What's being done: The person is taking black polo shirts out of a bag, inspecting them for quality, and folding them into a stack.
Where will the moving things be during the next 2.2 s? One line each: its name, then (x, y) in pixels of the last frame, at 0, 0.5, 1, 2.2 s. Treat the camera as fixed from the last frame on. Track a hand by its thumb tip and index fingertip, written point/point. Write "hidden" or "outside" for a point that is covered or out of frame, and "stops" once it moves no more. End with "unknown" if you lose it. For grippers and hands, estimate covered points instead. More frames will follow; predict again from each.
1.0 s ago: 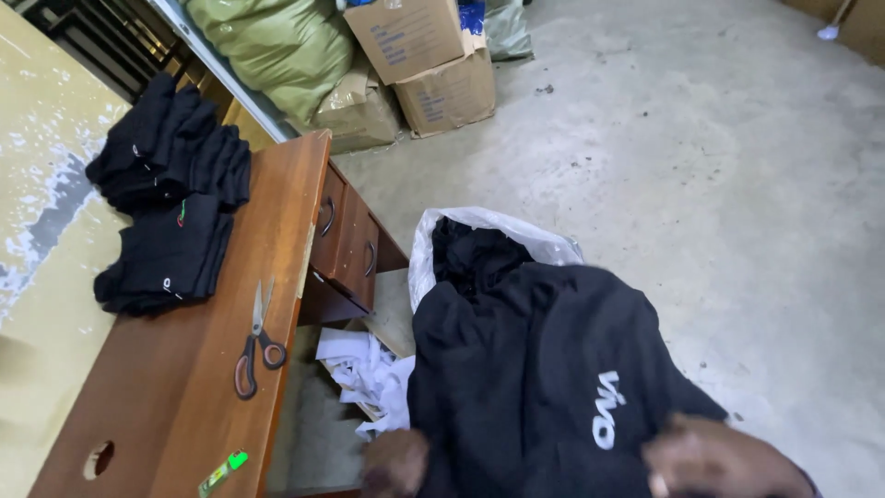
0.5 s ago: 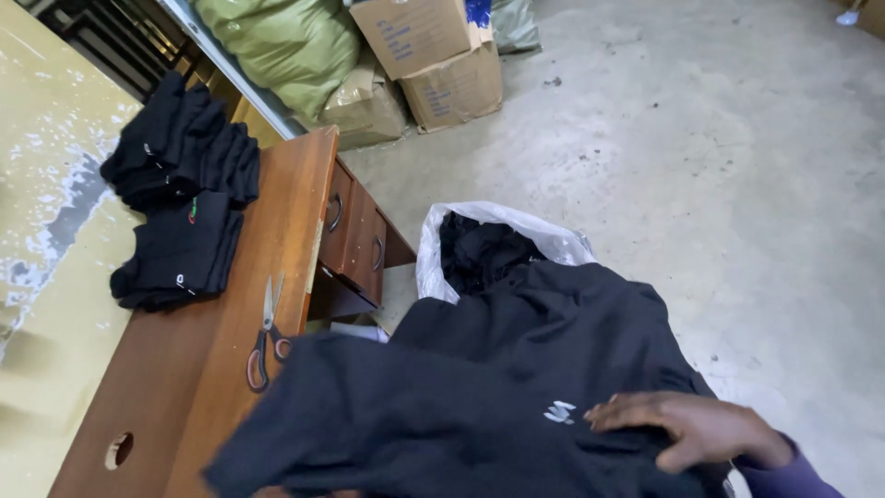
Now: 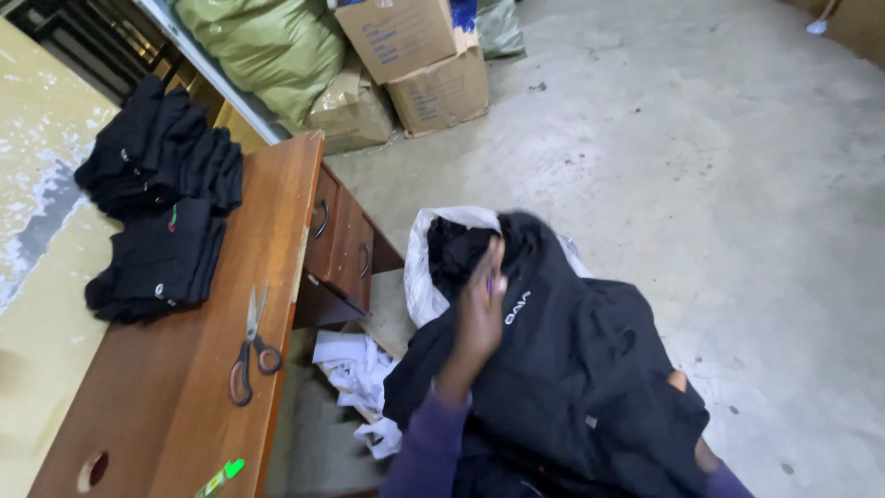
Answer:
black polo shirt with vivo logo: (553, 362) (541, 384) (544, 386) (538, 404)
left hand: (500, 278)/(501, 248) (505, 406)/(509, 390) (501, 456)/(492, 467) (577, 465)/(596, 451)
right hand: (627, 424)/(601, 415) (654, 385)/(665, 388) (602, 414)/(598, 419) (562, 421)/(571, 421)

